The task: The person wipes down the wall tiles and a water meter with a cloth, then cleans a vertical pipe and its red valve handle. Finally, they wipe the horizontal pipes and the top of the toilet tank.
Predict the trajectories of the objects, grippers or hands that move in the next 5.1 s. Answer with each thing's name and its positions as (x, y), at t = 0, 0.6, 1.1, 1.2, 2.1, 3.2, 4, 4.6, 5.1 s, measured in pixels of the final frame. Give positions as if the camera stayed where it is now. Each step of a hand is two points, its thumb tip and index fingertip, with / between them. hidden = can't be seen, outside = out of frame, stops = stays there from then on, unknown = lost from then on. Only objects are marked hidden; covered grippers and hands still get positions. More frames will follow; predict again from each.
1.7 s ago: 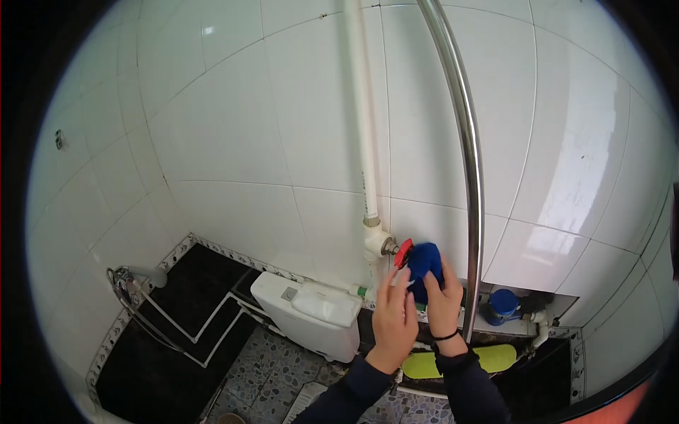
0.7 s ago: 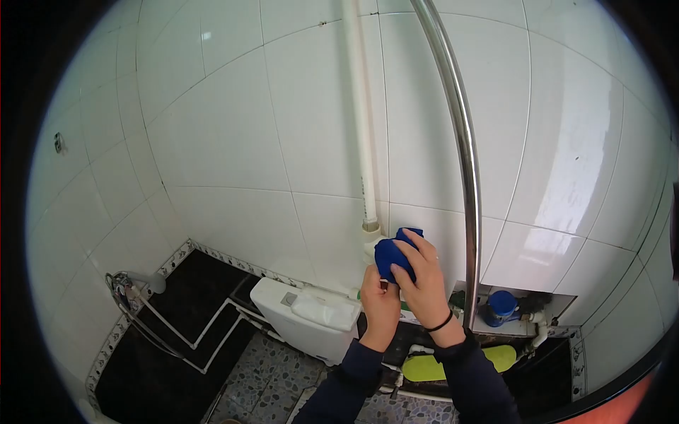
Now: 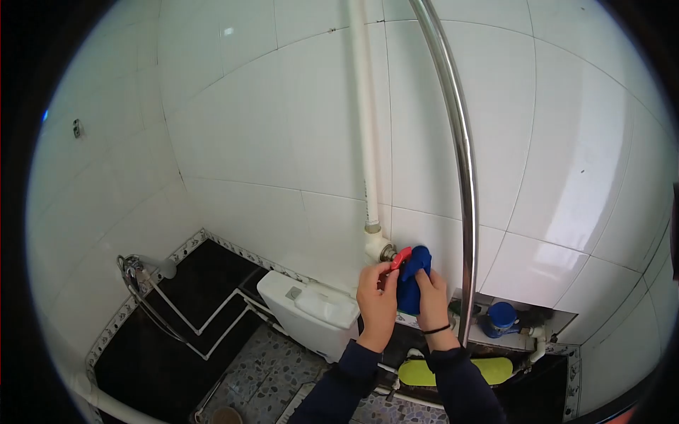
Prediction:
blue cleaning cloth: (414, 276) (393, 260) (400, 288) (406, 288) (404, 256) (407, 261) (399, 276) (415, 274) (412, 279)
left hand: (393, 271)/(390, 264) (394, 280)/(390, 268) (389, 297)/(384, 276) (389, 300)/(383, 277) (390, 287)/(388, 273) (389, 292)/(388, 269) (378, 296)/(385, 273) (382, 280)/(385, 269) (386, 278)/(389, 270)
right hand: (418, 269)/(410, 273) (394, 280)/(387, 257) (410, 303)/(401, 287) (415, 303)/(409, 285) (408, 256)/(413, 240) (414, 256)/(420, 247) (388, 276)/(412, 260) (415, 275)/(430, 258) (410, 277)/(421, 264)

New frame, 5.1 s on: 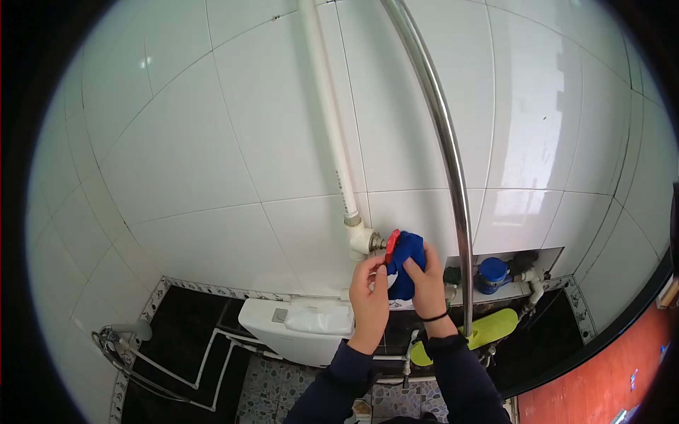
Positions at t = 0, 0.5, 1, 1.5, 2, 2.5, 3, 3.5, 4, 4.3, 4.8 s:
blue cleaning cloth: (406, 261) (399, 277) (346, 167) (308, 48) (324, 67) (327, 97) (331, 116) (314, 62) (305, 23) (308, 35) (321, 81)
left hand: (383, 268)/(383, 259) (383, 280)/(381, 266) (327, 174)/(314, 150) (281, 55)/(267, 38) (321, 76)/(299, 66) (328, 111)/(308, 95) (336, 130)/(316, 113) (308, 68)/(296, 55) (301, 33)/(288, 16) (305, 45)/(292, 27) (321, 92)/(306, 72)
right hand: (405, 259)/(410, 243) (393, 281)/(402, 267) (348, 180)/(365, 128) (322, 69)/(315, 35) (335, 102)/(326, 58) (341, 128)/(331, 93) (347, 137)/(339, 113) (326, 73)/(324, 55) (317, 39)/(306, 17) (321, 48)/(310, 26) (336, 93)/(326, 71)

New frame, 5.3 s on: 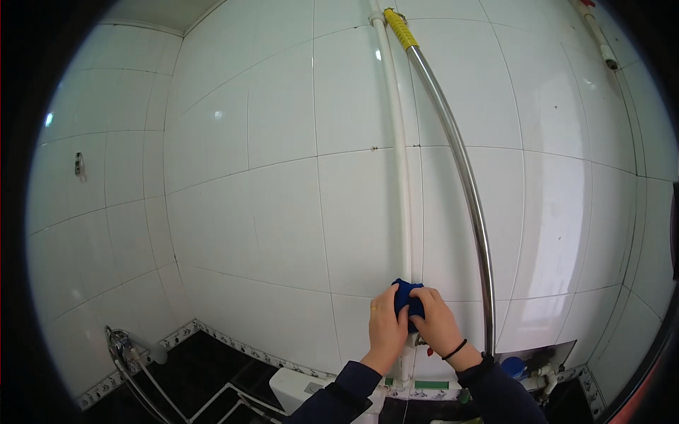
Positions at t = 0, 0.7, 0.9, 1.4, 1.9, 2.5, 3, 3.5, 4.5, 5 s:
blue cleaning cloth: (407, 298) (409, 212) (409, 198) (408, 244) (408, 307) (403, 341) (396, 366) (396, 364) (395, 379) (405, 378)
left hand: (405, 307)/(396, 285) (401, 223)/(392, 202) (406, 211)/(395, 186) unknown
right hand: (417, 316)/(414, 293) (426, 233)/(418, 208) (420, 221)/(417, 190) (419, 266)/(415, 237) (418, 327)/(416, 303) (416, 354)/(417, 339) (395, 386)/(396, 376) (404, 383)/(404, 372) (394, 399)/(392, 388) (411, 390)/(418, 378)

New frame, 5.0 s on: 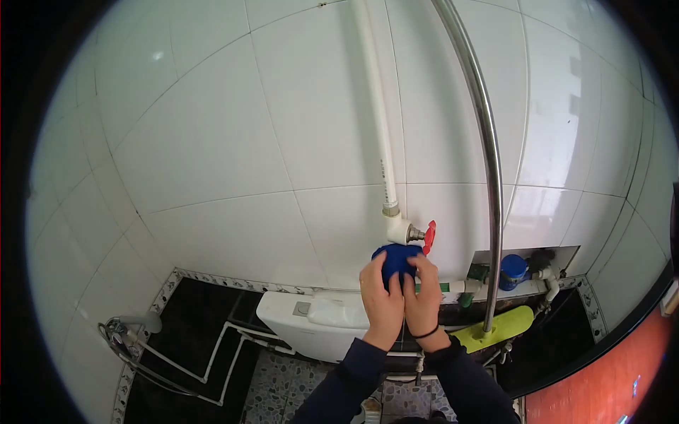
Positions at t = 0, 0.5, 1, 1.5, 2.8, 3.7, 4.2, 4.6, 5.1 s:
blue cleaning cloth: (397, 262) (399, 275) (396, 303) (396, 270) (397, 287) (401, 292) (458, 280) (472, 238) (454, 276)
left hand: (394, 273)/(382, 254) (394, 284)/(384, 263) (391, 313)/(386, 296) (393, 277)/(383, 258) (395, 295)/(385, 278) (400, 301)/(389, 288) (454, 297)/(448, 280) (467, 261)/(473, 241) (453, 296)/(455, 283)
right hand: (407, 277)/(413, 260) (400, 290)/(405, 270) (403, 317)/(404, 304) (400, 282)/(406, 263) (405, 301)/(406, 285) (410, 306)/(408, 290) (467, 302)/(470, 287) (470, 274)/(477, 250) (459, 301)/(462, 286)

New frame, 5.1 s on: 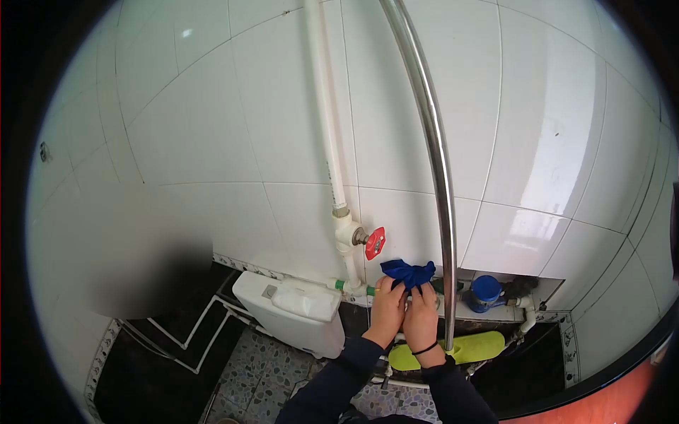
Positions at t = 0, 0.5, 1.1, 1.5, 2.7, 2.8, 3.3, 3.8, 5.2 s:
blue cleaning cloth: (407, 275) (418, 261) (416, 266) (413, 282) (397, 275) (396, 278) (413, 255) (410, 283) (390, 286)
left hand: (404, 294)/(407, 281) (402, 274)/(405, 260) (410, 281)/(413, 268) (408, 297)/(409, 285) (397, 300)/(394, 282) (394, 302)/(390, 285) (407, 280)/(403, 259) (407, 301)/(409, 287) (383, 303)/(381, 287)
right hand: (409, 301)/(414, 286) (412, 294)/(415, 270) (413, 294)/(420, 274) (416, 301)/(419, 288) (401, 297)/(401, 285) (401, 300)/(401, 288) (411, 282)/(415, 262) (413, 300)/(419, 288) (399, 302)/(396, 290)

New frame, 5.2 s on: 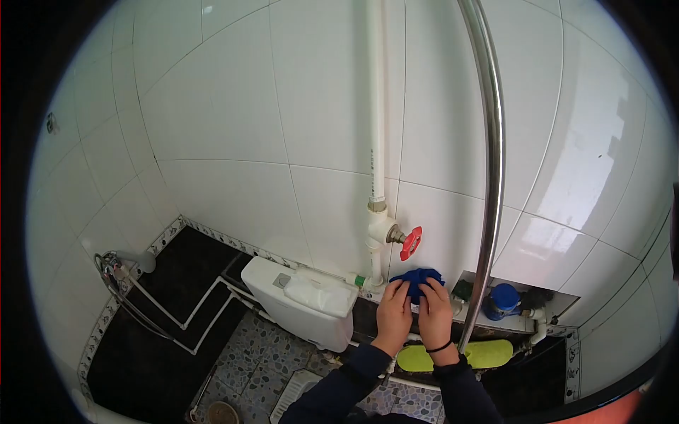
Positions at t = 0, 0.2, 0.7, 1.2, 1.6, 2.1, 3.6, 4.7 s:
blue cleaning cloth: (417, 281) (421, 266) (392, 256) (397, 273) (426, 274) (400, 257) (400, 262) (411, 265)
left hand: (407, 298)/(407, 282) (407, 283)/(407, 264) (392, 289)/(387, 264) (394, 302)/(392, 286) (428, 304)/(433, 287) (396, 288)/(392, 261) (402, 294)/(393, 270) (412, 294)/(395, 272)
right hand: (425, 298)/(423, 286) (427, 289)/(426, 272) (397, 281)/(391, 256) (405, 299)/(398, 281) (445, 299)/(441, 283) (406, 282)/(401, 259) (404, 292)/(401, 272) (401, 295)/(405, 278)

